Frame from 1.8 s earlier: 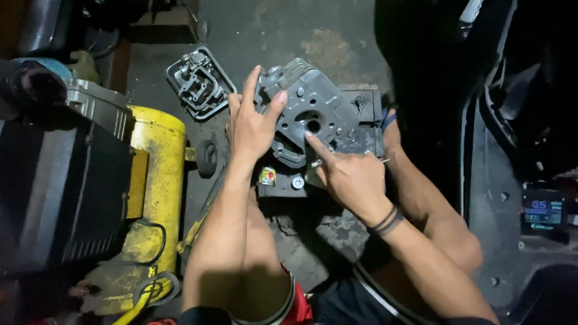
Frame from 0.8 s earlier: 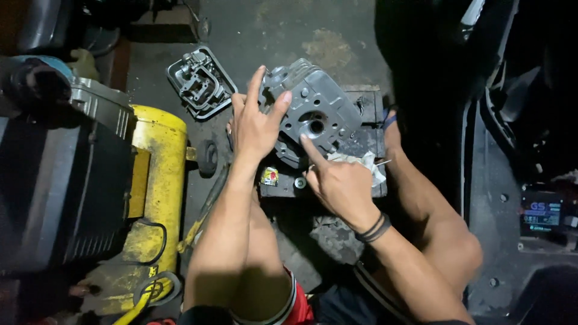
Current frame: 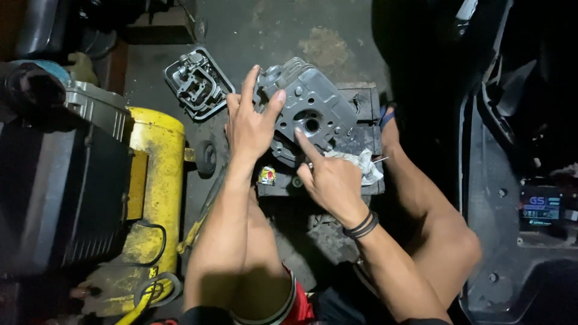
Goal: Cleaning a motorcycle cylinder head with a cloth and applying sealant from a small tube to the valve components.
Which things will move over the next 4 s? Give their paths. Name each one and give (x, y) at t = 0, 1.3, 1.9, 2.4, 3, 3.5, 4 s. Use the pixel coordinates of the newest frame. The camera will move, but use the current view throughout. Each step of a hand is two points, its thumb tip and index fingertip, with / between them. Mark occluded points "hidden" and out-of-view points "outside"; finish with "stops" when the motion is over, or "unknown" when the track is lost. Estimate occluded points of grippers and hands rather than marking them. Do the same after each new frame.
right hand: (306, 167)/(298, 133) (302, 168)/(299, 132) (296, 163)/(297, 125) (292, 159)/(298, 119) (295, 166)/(296, 126) (306, 170)/(299, 138) (305, 167)/(298, 135)

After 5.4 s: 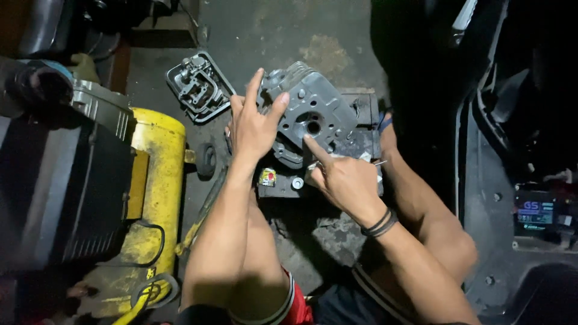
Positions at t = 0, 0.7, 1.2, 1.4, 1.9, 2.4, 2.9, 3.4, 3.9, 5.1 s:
thin steel engine valve: (377, 163) (384, 161) (336, 162) (318, 162) (374, 161) stops
right hand: (318, 170)/(307, 140) (324, 168)/(310, 134) (336, 159)/(319, 129) (323, 164)/(309, 130) (314, 164)/(307, 126) (325, 159)/(311, 121) (317, 160)/(311, 122) (315, 163)/(307, 129) stops

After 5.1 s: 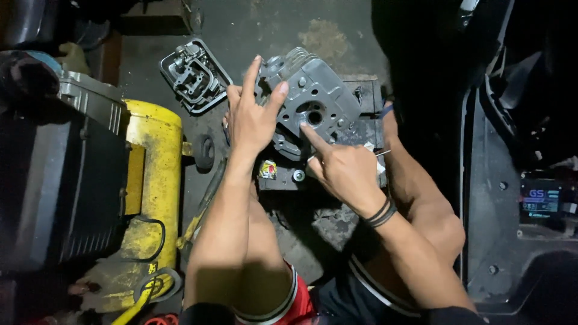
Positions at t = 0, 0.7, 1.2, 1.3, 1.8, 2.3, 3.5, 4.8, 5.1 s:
right hand: (316, 158)/(309, 121) (316, 159)/(309, 125) (317, 161)/(306, 128) (313, 154)/(306, 117) (315, 155)/(308, 116) (318, 153)/(310, 111) (306, 161)/(297, 125) (302, 165)/(294, 126) (309, 164)/(299, 126)

